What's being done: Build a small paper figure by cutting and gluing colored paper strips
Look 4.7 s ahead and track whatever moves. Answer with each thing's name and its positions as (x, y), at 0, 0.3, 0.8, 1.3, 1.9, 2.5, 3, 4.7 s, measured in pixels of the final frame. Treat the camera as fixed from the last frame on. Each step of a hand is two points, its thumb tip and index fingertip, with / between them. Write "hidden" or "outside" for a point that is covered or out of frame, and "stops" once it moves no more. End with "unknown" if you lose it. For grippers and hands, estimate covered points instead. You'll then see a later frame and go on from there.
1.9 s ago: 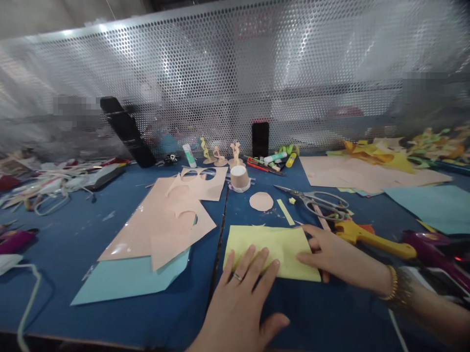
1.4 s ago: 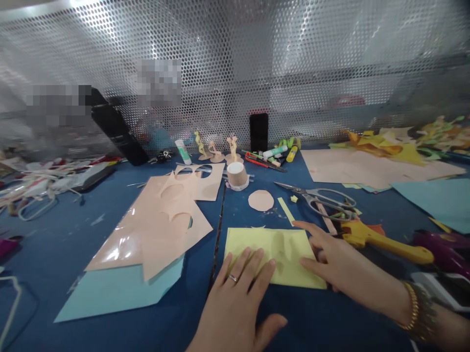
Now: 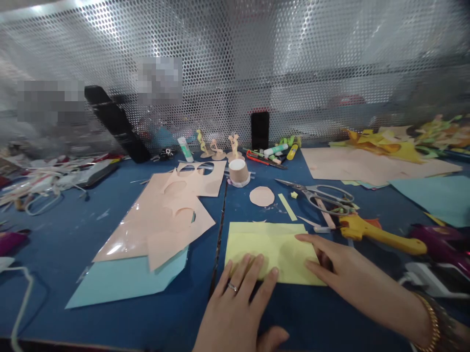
left hand: (284, 330)/(279, 272) (284, 331)/(279, 271) (281, 335)/(280, 277) (287, 337)/(277, 278) (283, 332)/(276, 280) (273, 326)/(275, 282) (278, 341)/(276, 290) (221, 317)/(221, 284)
right hand: (310, 257)/(296, 238) (312, 259)/(295, 241) (317, 267)/(296, 247) (302, 316)/(283, 284) (300, 322)/(279, 286) (297, 326)/(278, 289) (297, 330)/(279, 296) (357, 335)/(335, 297)

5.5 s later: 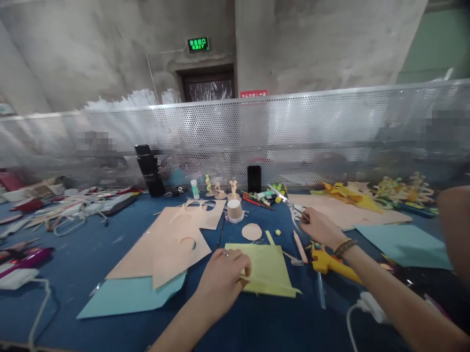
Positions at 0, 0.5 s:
yellow paper sheet: (263, 268) (269, 246)
left hand: (240, 275)/(247, 278) (239, 231)/(248, 238)
right hand: (294, 221)/(296, 220) (276, 232)/(274, 226)

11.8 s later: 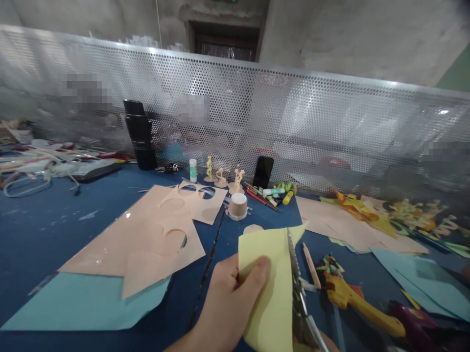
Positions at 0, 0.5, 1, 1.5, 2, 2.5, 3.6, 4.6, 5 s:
yellow paper sheet: (270, 286) (271, 285) (234, 260) (208, 224) (252, 259) (256, 262) (256, 257) stops
metal scissors: hidden hidden (311, 281) (304, 236) (305, 242) stops
left hand: (274, 257)/(272, 276) (274, 257)/(271, 276) (229, 223)/(230, 232) (200, 200)/(200, 202) (245, 233)/(246, 236) (268, 296)/(271, 281) (266, 305)/(267, 309) (271, 305)/(274, 309) (267, 302)/(271, 305)

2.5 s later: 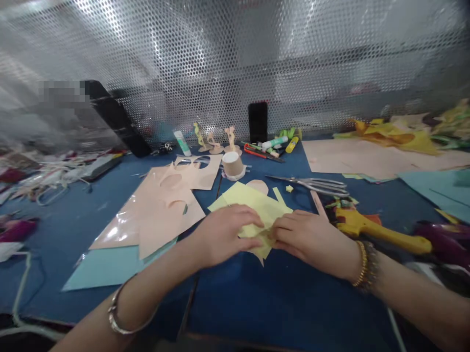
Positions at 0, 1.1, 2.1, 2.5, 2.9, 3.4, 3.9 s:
left hand: (261, 240)/(264, 226) (263, 247)/(264, 250) (265, 247)/(269, 249) (263, 245)/(268, 246) (261, 246)/(265, 250) (261, 251)/(265, 253) (259, 252)/(264, 254)
right hand: (274, 243)/(277, 244) (276, 241)/(273, 246) (275, 242)/(277, 247) (276, 242)/(277, 248) (275, 245)/(273, 247) (272, 246)/(273, 253) (272, 248)/(272, 255)

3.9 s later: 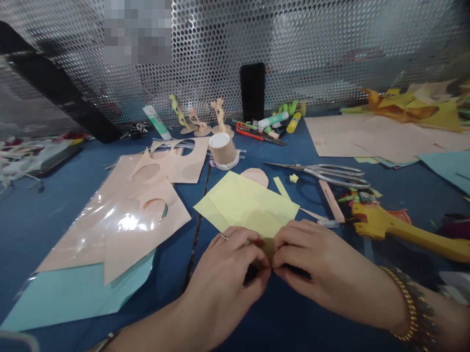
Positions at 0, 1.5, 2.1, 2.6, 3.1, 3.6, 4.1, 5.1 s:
left hand: (262, 268)/(269, 273) (257, 271)/(270, 274) (261, 274)/(266, 283) (260, 268)/(267, 274) (259, 268)/(265, 274) (258, 266)/(263, 271) (258, 268)/(265, 275) (260, 273)/(271, 275)

